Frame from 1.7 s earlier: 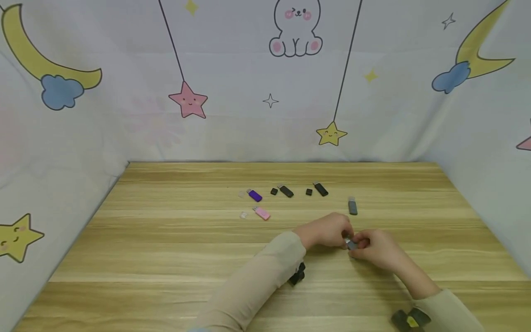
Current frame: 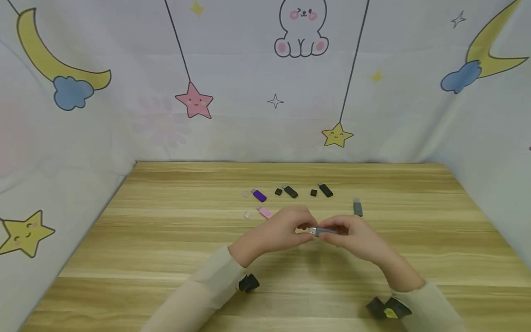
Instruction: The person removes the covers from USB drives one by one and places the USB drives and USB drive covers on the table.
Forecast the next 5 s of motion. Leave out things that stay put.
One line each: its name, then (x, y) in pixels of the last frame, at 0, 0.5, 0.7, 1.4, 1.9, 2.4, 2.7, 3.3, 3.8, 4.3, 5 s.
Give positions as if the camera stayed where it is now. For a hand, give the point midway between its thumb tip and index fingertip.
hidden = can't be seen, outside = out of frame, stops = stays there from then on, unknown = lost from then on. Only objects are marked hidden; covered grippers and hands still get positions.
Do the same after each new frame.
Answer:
gray USB drive: (323, 231) (311, 241) (308, 242) (307, 245) (307, 245) (307, 246) (307, 246) (308, 244) (310, 244) (307, 244) (307, 238)
clear USB cover: (312, 231) (302, 241) (300, 242) (298, 244) (298, 245) (299, 246) (299, 247) hidden hidden (296, 245) (295, 236)
left hand: (312, 235) (303, 242) (303, 243) (299, 246) (299, 246) (298, 247) (298, 247) (301, 246) (299, 246) (299, 244) (297, 236)
right hand: (313, 230) (301, 239) (298, 242) (296, 245) (296, 245) (295, 246) (296, 246) (294, 247) (295, 247) (294, 244) (295, 238)

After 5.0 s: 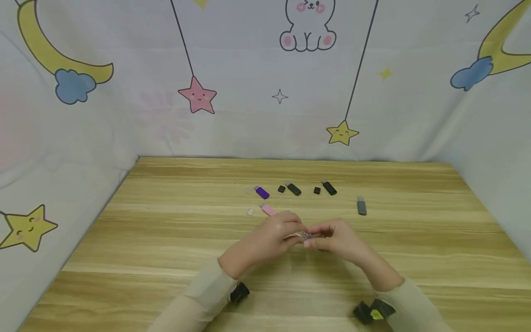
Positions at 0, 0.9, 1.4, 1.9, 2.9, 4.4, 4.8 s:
gray USB drive: (310, 237) (312, 207) (312, 196) (307, 196) (304, 207) stops
clear USB cover: (299, 234) (295, 199) (292, 192) hidden hidden hidden hidden
left hand: (300, 235) (293, 200) (292, 192) (290, 195) (289, 204) (289, 207) (298, 199)
right hand: (299, 236) (304, 202) (304, 190) (300, 192) (299, 202) (300, 203) (313, 196)

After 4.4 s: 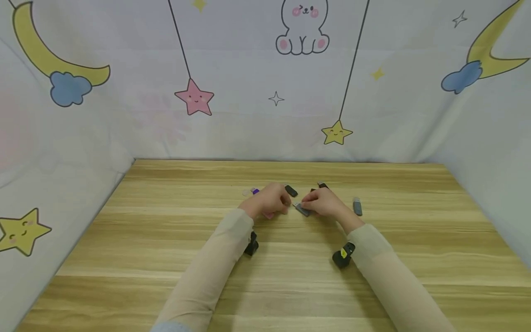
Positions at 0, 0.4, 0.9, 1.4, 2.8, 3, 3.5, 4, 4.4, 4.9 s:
gray USB drive: (358, 207) (358, 207) (358, 207) (358, 207) (361, 201) (361, 201) (360, 201) (359, 204) (359, 202) (349, 196)
clear USB cover: (356, 199) (356, 199) (356, 199) (356, 199) (357, 197) hidden hidden hidden (351, 200) (338, 195)
left hand: (286, 206) (295, 198) (315, 196) (338, 196) (352, 206) (351, 205) (349, 202) (347, 203) (346, 200) (336, 197)
right hand: (297, 202) (310, 195) (330, 188) (346, 188) (351, 199) (350, 201) (351, 205) (351, 207) (351, 205) (340, 199)

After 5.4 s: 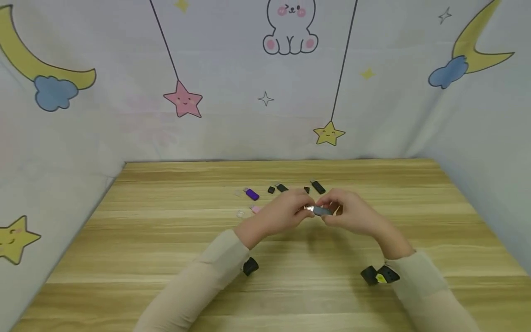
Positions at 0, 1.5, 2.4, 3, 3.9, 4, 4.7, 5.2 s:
gray USB drive: (320, 211) (298, 247) (298, 248) (302, 245) (329, 212) (331, 207) (334, 198) (332, 197)
clear USB cover: (310, 208) (292, 247) (292, 248) (291, 244) (306, 205) (306, 204) (311, 197) (315, 197)
left hand: (310, 212) (295, 248) (295, 248) (296, 244) (303, 207) (303, 205) (309, 197) (312, 196)
right hand: (315, 212) (290, 247) (290, 248) (293, 244) (316, 207) (318, 203) (321, 191) (322, 194)

